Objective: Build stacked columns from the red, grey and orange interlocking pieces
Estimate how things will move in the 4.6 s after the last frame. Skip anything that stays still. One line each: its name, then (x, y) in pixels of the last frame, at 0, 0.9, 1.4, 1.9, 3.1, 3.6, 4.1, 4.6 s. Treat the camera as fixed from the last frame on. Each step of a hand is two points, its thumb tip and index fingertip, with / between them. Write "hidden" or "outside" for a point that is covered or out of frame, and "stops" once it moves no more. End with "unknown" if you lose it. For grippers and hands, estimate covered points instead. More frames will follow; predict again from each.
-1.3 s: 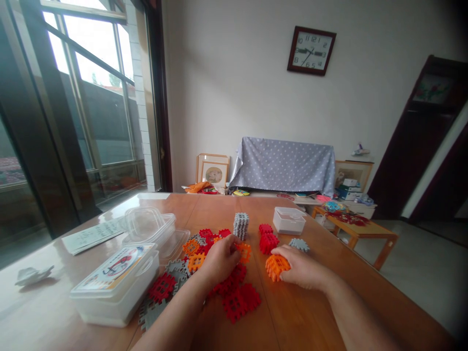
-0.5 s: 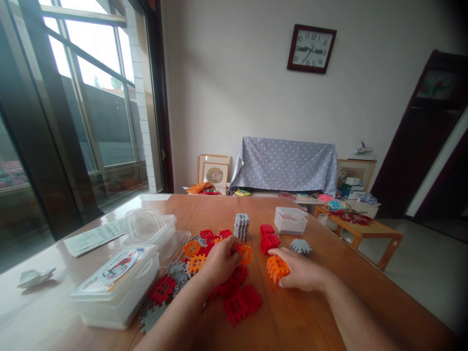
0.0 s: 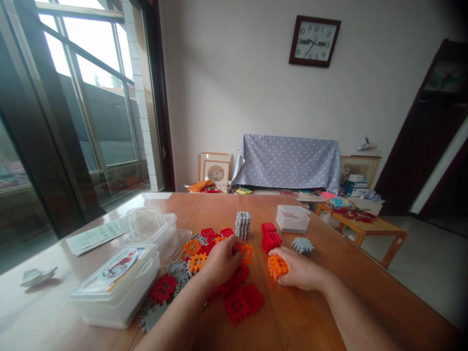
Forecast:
orange interlocking square piece: (246, 253) (248, 255) (252, 253) (265, 259) (281, 252) (278, 259) stops
left hand: (237, 256)/(243, 248) (242, 256)/(244, 249) (249, 254)/(247, 248) (259, 255)/(256, 249) (259, 252)/(254, 248) (266, 266)/(265, 254) (270, 277)/(271, 257) (276, 281)/(278, 258)
right hand: (283, 282)/(269, 258) (280, 274)/(274, 252) (280, 257)/(277, 243) (271, 271)/(267, 247) (288, 262)/(284, 246) (292, 260)/(287, 254) (294, 267)/(294, 274) (292, 271)/(291, 273)

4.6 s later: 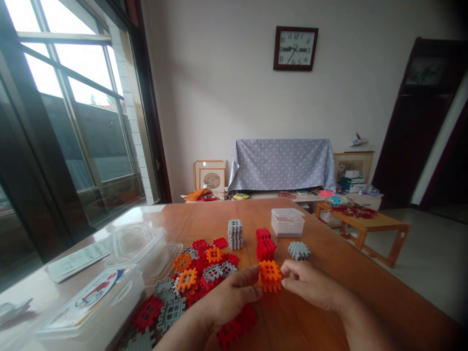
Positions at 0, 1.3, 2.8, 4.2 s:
orange interlocking square piece: (214, 254) (209, 256) (257, 267) (269, 270)
left hand: (264, 297)/(268, 269) (212, 263)/(213, 252) (252, 269)/(246, 268) (201, 251)/(200, 250)
right hand: (286, 281)/(285, 284) (276, 261)/(280, 273) (266, 268)/(263, 263) (277, 262)/(274, 254)

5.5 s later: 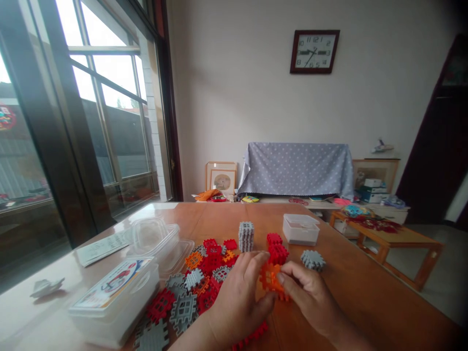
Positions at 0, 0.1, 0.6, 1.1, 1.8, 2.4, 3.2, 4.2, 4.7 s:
orange interlocking square piece: (271, 277) (269, 276) (276, 275) (285, 270) (282, 274) stops
orange interlocking square piece: (194, 260) (194, 260) (194, 260) (194, 260) (194, 260) hidden hidden (256, 276) (270, 268)
left hand: (274, 295)/(272, 259) (270, 283)/(267, 259) (266, 272)/(260, 264) (244, 249)/(241, 248) (241, 248)/(237, 250) (202, 250)/(205, 246) (197, 260)/(201, 252) (265, 277)/(259, 266) (258, 261)/(257, 265)
right hand: (280, 275)/(284, 289) (282, 272)/(285, 288) (281, 292)/(274, 258) (295, 280)/(287, 257) (290, 285)/(282, 259) (291, 268)/(285, 259) (292, 267)/(286, 261) (265, 296)/(262, 260) (281, 282)/(272, 256)

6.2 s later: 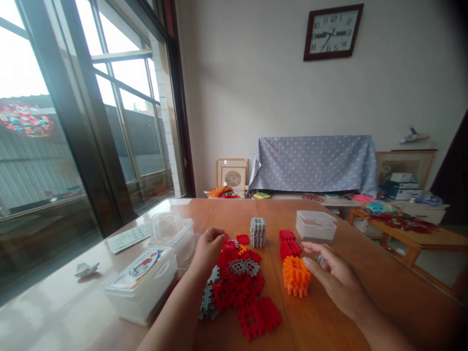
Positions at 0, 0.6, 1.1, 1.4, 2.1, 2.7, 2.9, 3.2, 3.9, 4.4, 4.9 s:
orange interlocking square piece: (294, 269) (294, 269) (294, 269) (294, 269) (294, 269) (275, 297) (275, 282) (277, 276) (282, 274) (289, 270) (293, 267)
left hand: (228, 237)/(225, 236) (230, 260)/(226, 248) (218, 245)/(216, 236) (214, 249)/(216, 245) (231, 258)/(238, 249) (259, 300)/(266, 290) (257, 283)/(265, 268) (264, 276)/(265, 266) (269, 277)/(264, 266) (272, 276)/(266, 265) (257, 254)/(251, 253)
right hand: (308, 259)/(304, 245) (312, 262)/(306, 254) (280, 278)/(274, 268) (236, 301)/(229, 276) (275, 281)/(267, 273) (282, 305)/(278, 311) (281, 293)/(279, 293) (287, 285)/(283, 289) (284, 290)/(293, 262) (296, 282)/(291, 255) (307, 276)/(294, 254)

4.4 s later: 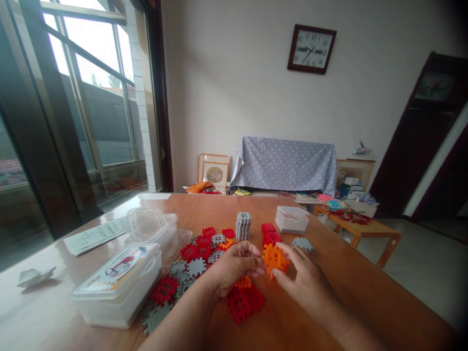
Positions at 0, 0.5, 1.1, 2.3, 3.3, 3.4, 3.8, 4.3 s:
orange interlocking square piece: (244, 282) (244, 282) (244, 282) (258, 253) (258, 261) (261, 264) (268, 266) (280, 253)
left hand: (262, 263)/(256, 254) (248, 245)/(241, 244) (246, 264)/(245, 256) (251, 253)/(252, 247) (252, 251)/(252, 250) (254, 255)/(253, 252) (256, 257)/(253, 248) (255, 255)/(250, 249)
right hand: (281, 267)/(277, 244) (288, 262)/(278, 244) (277, 268)/(268, 258) (266, 267)/(267, 247) (272, 273)/(271, 257) (272, 276)/(268, 253) (276, 277)/(271, 252) (288, 260)/(285, 243)

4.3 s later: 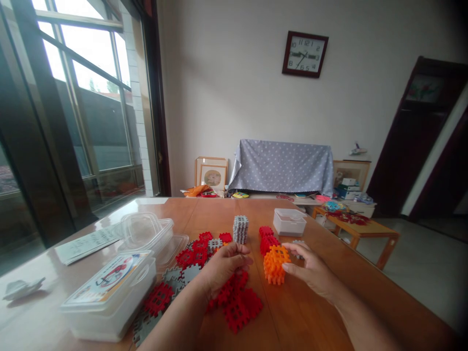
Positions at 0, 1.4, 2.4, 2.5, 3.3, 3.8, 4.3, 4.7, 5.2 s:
orange interlocking square piece: hidden (219, 249) (217, 249) (218, 246) (232, 247) (269, 245) (271, 260) stops
left hand: (251, 260)/(247, 254) (213, 255)/(213, 253) (213, 257)/(215, 255) (212, 257)/(215, 255) (224, 248)/(223, 247) (228, 242)/(226, 243) (225, 239)/(222, 241) (205, 230)/(203, 232) (189, 229)/(187, 227)
right hand: (286, 265)/(282, 246) (223, 253)/(223, 245) (221, 247)/(224, 249) (222, 244)/(224, 246) (233, 255)/(235, 235) (273, 254)/(271, 238) (284, 264)/(279, 248) (258, 262)/(253, 252) (207, 262)/(198, 252)

